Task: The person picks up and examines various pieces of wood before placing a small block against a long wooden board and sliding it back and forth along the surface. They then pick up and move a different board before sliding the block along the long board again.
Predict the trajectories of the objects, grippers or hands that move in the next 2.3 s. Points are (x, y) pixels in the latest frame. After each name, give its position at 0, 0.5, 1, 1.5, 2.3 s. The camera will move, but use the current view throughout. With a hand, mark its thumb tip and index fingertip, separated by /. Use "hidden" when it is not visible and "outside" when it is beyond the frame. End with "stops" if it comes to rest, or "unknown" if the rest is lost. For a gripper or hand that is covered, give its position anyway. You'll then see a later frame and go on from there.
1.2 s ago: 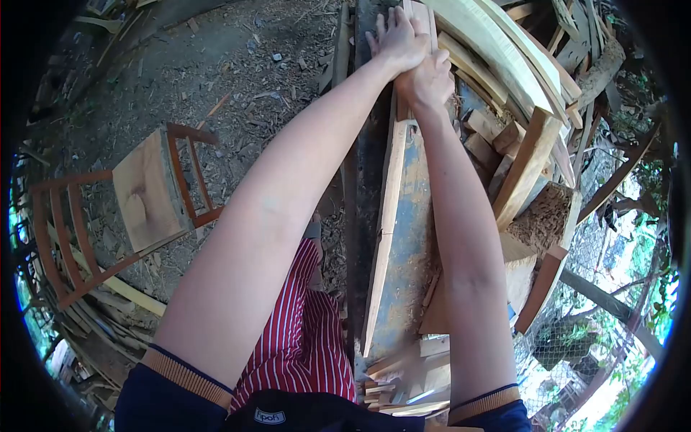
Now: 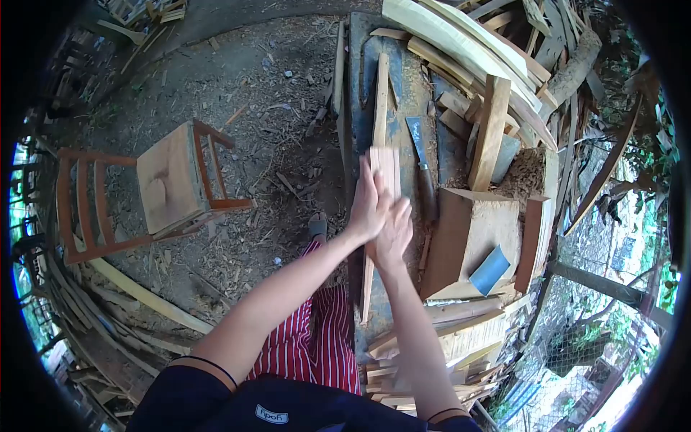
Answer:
small wooden block (hand plane): (383, 200) (388, 81) (390, 91) (370, 259) (392, 65)
left hand: (388, 191)/(361, 159) (391, 63)/(369, 49) (393, 73)/(373, 58) (377, 254)/(352, 223) (394, 48)/(371, 33)
right hand: (375, 215)/(386, 200) (377, 91)/(387, 74) (381, 105)/(391, 85) (362, 273)/(375, 252) (379, 71)/(392, 55)

